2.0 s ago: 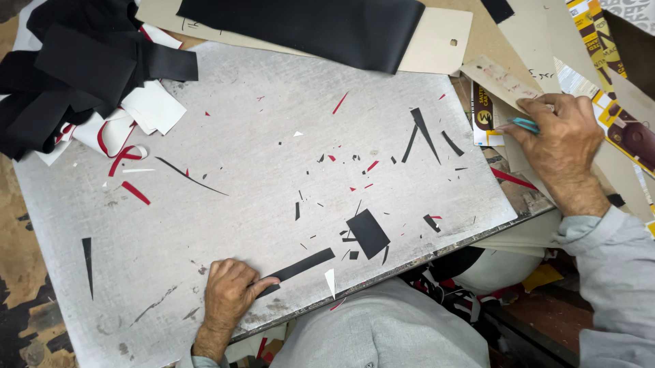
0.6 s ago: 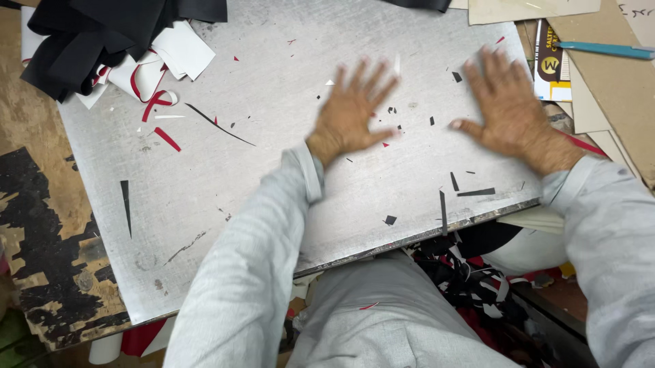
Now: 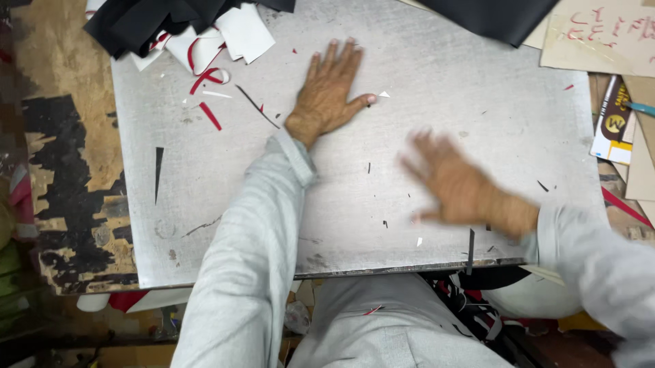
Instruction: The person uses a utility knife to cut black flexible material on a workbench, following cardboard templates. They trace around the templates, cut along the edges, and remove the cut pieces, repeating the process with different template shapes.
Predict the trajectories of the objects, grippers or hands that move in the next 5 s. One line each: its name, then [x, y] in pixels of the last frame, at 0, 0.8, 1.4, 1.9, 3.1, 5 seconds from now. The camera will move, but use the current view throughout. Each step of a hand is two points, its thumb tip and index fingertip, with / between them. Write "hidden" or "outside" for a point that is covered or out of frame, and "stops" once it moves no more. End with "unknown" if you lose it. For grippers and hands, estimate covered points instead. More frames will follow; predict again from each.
black triangular scrap: [159, 172] [154, 166] [158, 157] hidden hidden hidden
thin black sliver: [256, 105] [236, 92] [263, 176] [232, 183] hidden hidden
left hand: [387, 97]/[372, 41] [181, 172]/[154, 156] [179, 164]/[178, 154] [191, 136]/[152, 97] [273, 143]/[247, 95] [336, 193]/[349, 183]
right hand: [424, 218]/[411, 164] [204, 114]/[197, 68] [220, 172]/[216, 137] [220, 245]/[211, 227] [281, 288]/[263, 285] [421, 210]/[424, 217]

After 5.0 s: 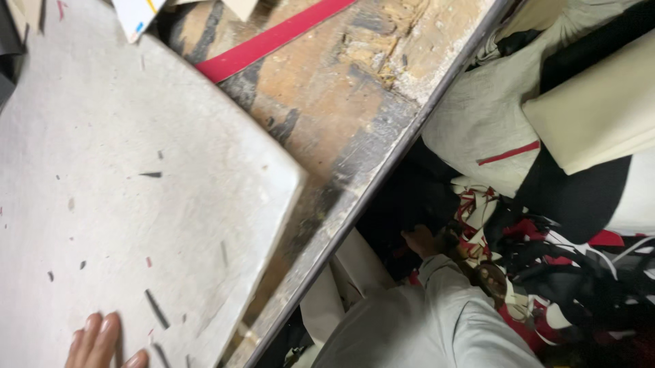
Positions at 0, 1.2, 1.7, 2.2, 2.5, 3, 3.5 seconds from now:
large black leather sheet: hidden outside outside outside [143, 339] [163, 325] outside
left hand: [164, 343]/[152, 327] outside outside outside outside [57, 360]/[36, 352] outside
right hand: [381, 218]/[403, 217] outside unknown

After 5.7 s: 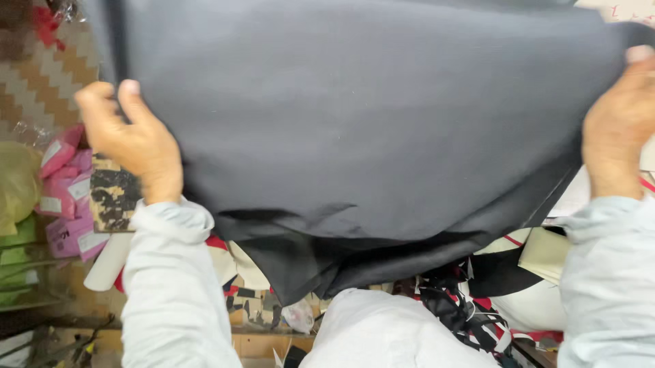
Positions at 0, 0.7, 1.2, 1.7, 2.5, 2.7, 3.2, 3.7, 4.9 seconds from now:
large black leather sheet: [363, 138] [344, 111] [383, 100] [525, 164] [368, 119] [370, 112] [366, 113] [361, 120] [361, 120]
left hand: [117, 77]/[106, 83] [248, 51]/[234, 45] [252, 58]/[247, 59] [364, 115]/[367, 104] [234, 82]/[222, 86] [231, 83]/[219, 73] [247, 98]/[245, 79] [286, 125]/[277, 96] [297, 125]/[241, 94]
right hand: [569, 66]/[580, 47] [523, 70]/[536, 68] [607, 129]/[615, 125] [638, 229]/[643, 230] [543, 92]/[551, 94] [538, 94]/[544, 93] [477, 115]/[493, 84] [469, 129]/[480, 91] unknown

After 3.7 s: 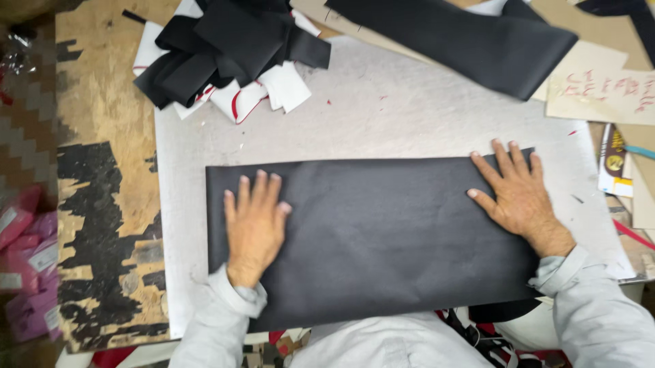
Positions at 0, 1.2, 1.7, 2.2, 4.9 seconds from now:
left hand: [281, 207]/[268, 176] [290, 200]/[227, 173] [285, 212]/[223, 173] [271, 220]/[220, 174] [225, 243]/[213, 220]

